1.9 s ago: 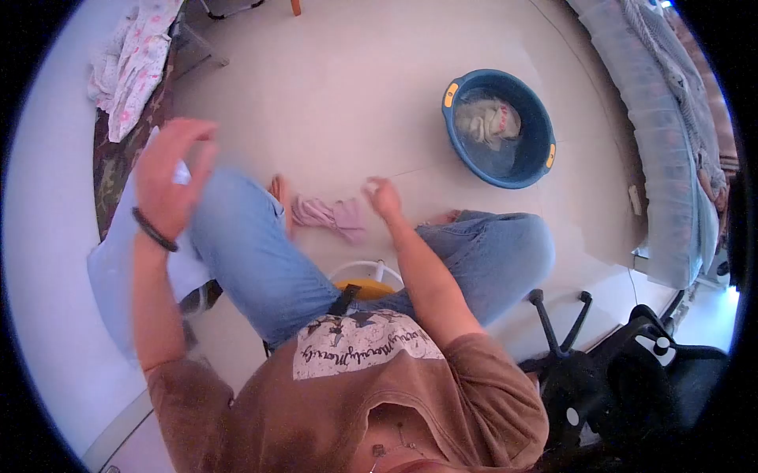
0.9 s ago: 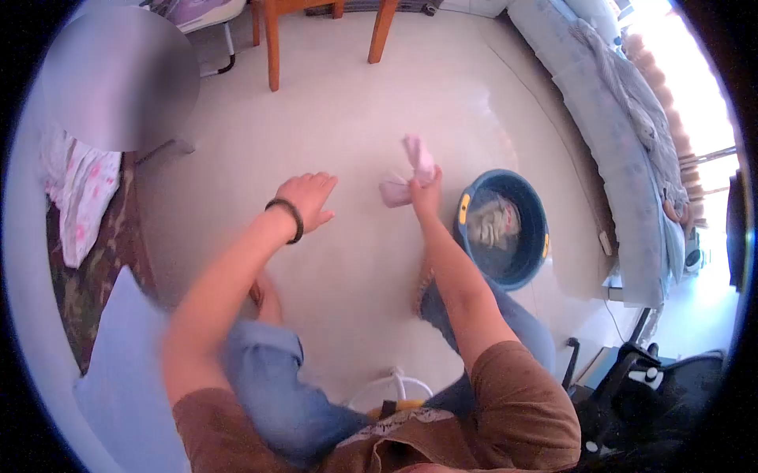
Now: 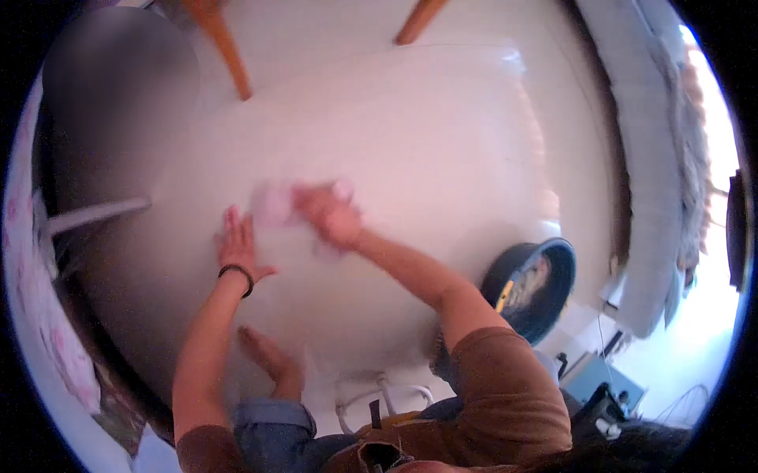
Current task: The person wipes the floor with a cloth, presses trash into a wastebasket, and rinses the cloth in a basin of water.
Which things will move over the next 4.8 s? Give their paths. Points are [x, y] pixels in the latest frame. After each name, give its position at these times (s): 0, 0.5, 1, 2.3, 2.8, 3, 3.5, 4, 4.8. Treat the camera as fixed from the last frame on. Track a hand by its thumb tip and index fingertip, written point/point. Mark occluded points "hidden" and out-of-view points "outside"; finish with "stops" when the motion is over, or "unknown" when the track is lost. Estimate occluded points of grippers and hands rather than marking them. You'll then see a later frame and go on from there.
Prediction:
pink cloth: [303, 208] [529, 191] [323, 247] [280, 193] [304, 146] [322, 245] [332, 147] [255, 318] [143, 289]
left hand: [273, 272]/[245, 213] [277, 276]/[248, 216] [273, 275]/[245, 215] [224, 265]/[222, 270] [227, 272]/[224, 275] [234, 263]/[231, 264] [219, 296]/[205, 286] [232, 292]/[206, 277] [156, 284]/[131, 285]
right hand: [312, 214]/[299, 201] [537, 191]/[542, 187] [326, 263]/[316, 244] [290, 185]/[281, 177] [327, 158]/[316, 141] [342, 244]/[330, 232] [329, 157]/[336, 134] [266, 297]/[251, 293] [399, 204]/[403, 176]

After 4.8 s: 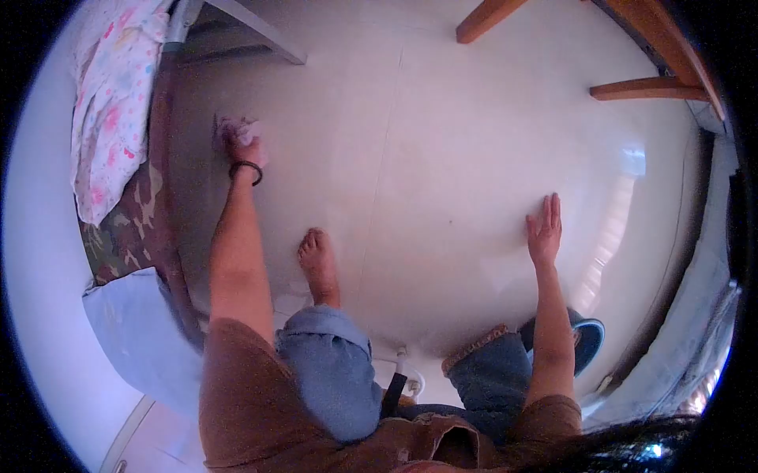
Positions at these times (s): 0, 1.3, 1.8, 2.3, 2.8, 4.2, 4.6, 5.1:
pink cloth: [237, 132] [542, 214] [382, 233] [560, 259] [423, 314] [407, 301] [482, 307] [400, 352]
left hand: [254, 136]/[226, 121] [352, 227]/[334, 204] [341, 228]/[335, 209] [355, 257]/[354, 244] [377, 274]/[382, 266] [399, 281]/[403, 276] [415, 299]/[423, 296] [427, 338]/[435, 332]
right hand: [533, 213]/[549, 195] [547, 218]/[563, 208] [394, 253]/[389, 235] [565, 255]/[572, 245] [431, 319]/[434, 307] [400, 304]/[393, 297] [483, 316]/[486, 305] [407, 355]/[410, 351]

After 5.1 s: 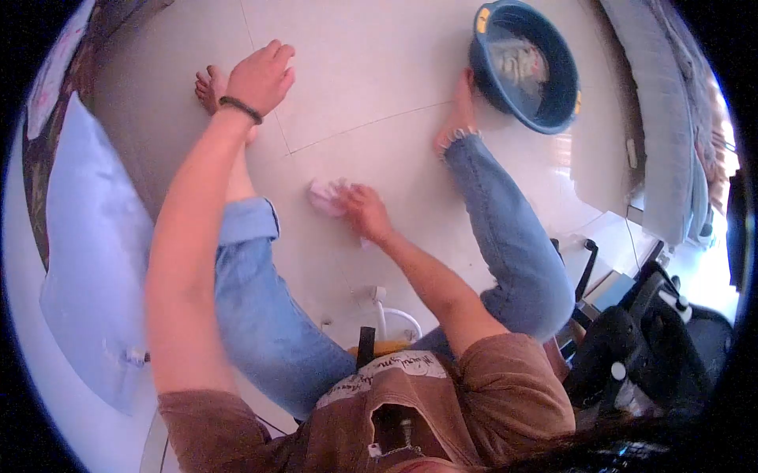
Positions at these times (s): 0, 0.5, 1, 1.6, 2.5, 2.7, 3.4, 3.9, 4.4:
pink cloth: [334, 201] [412, 186] [276, 141] [373, 207] [404, 243] [401, 244] [349, 203] [330, 306] [401, 290]
left hand: [287, 76]/[291, 61] [277, 306]/[270, 282] [165, 265]/[176, 252] [241, 258]/[240, 246] [250, 255]/[251, 244] [246, 260]/[247, 248] [259, 259]/[258, 247] [270, 244]/[268, 236] [284, 231]/[282, 218]
right hand: [348, 201]/[344, 189] [421, 181]/[426, 164] [292, 153]/[279, 141] [389, 214]/[380, 201] [397, 279]/[408, 241] [396, 285]/[402, 241] [354, 222]/[352, 200] [346, 317]/[333, 310] [405, 299]/[400, 294]

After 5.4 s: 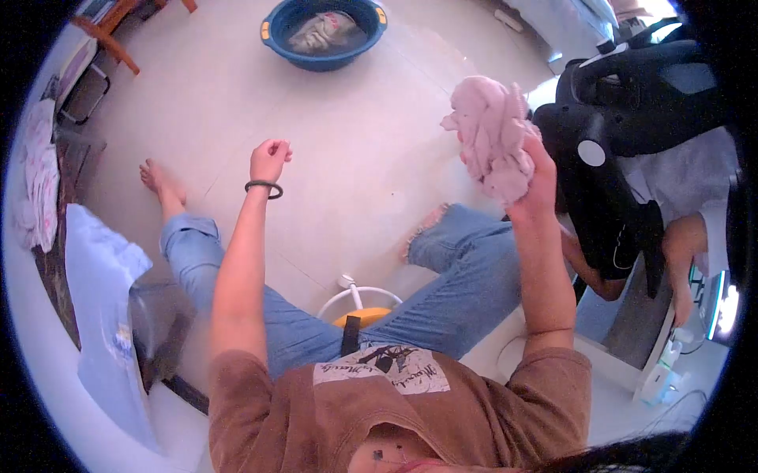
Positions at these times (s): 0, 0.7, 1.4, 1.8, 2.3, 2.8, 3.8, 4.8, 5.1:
pink cloth: [490, 136] [448, 160] [507, 173] [502, 180] [485, 156] [480, 148] [469, 165] [406, 199] [386, 207]
blue plastic basin with yellow handles: [323, 31] [323, 31] [323, 31] [323, 31] [323, 31] [315, 24] [317, 115] [332, 212] [327, 212]
left hand: [286, 142]/[286, 147] [376, 197]/[374, 190] [372, 175]/[369, 175] [315, 67]/[312, 68] [312, 25]/[310, 27] [317, 63]/[311, 53] [321, 174]/[321, 170] [340, 266]/[331, 259] [355, 259]/[341, 242]
right hand: [517, 133]/[483, 110] [460, 152]/[454, 147] [521, 173]/[513, 159] [516, 184]/[502, 166] [499, 163]/[485, 152] [494, 155]/[481, 147] [475, 171]/[470, 150] [408, 186]/[399, 177] [380, 194]/[385, 188]

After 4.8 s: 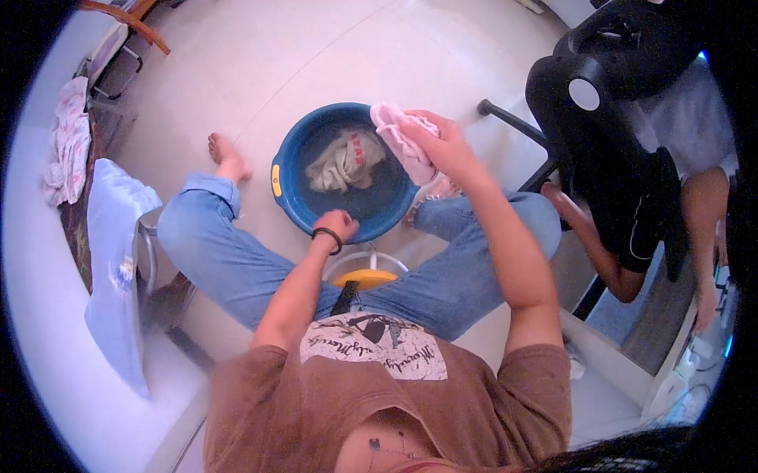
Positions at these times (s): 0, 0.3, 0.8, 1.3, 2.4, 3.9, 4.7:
pink cloth: [405, 141] [394, 158] [350, 186] [352, 183] [345, 184] [339, 176] [343, 185]
left hand: [352, 224]/[344, 218] [369, 221]/[358, 205] [350, 200]/[336, 195] [349, 194]/[335, 176] [330, 172]/[331, 178] [333, 170]/[345, 172] [358, 197]/[340, 185]
right hand: [405, 125]/[400, 121] [386, 143]/[395, 141] [370, 192]/[380, 187] [367, 183]/[371, 170] [353, 177]/[356, 159] [332, 181]/[348, 177] [366, 188]/[366, 184]

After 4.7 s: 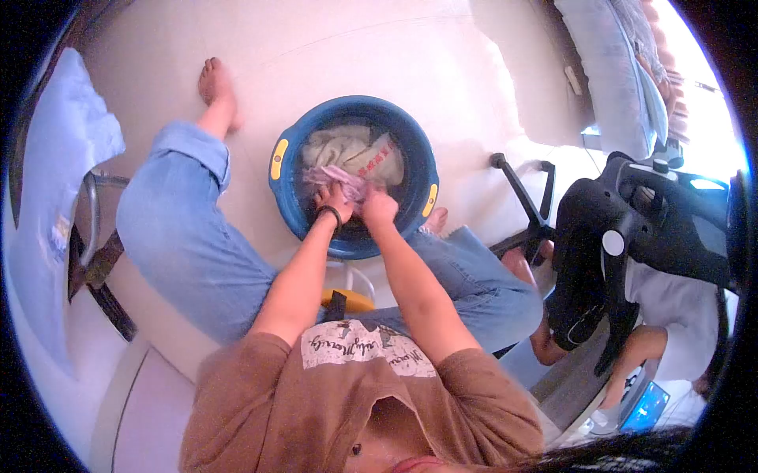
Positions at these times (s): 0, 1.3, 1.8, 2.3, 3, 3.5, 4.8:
pink cloth: [340, 183] [381, 197] [380, 187] [369, 179] [389, 207] [381, 192] [398, 237]
left hand: [350, 202]/[334, 179] [360, 162]/[392, 168] [393, 194]/[403, 186] [383, 197]/[357, 181] [385, 188]/[408, 190] [406, 207]/[401, 200] [401, 232]/[418, 245]
right hand: [367, 199]/[366, 193] [391, 168]/[374, 168] [360, 168]/[364, 156] [356, 163]/[372, 164] [382, 179]/[375, 173] [367, 149]/[374, 171] [406, 201]/[392, 170]

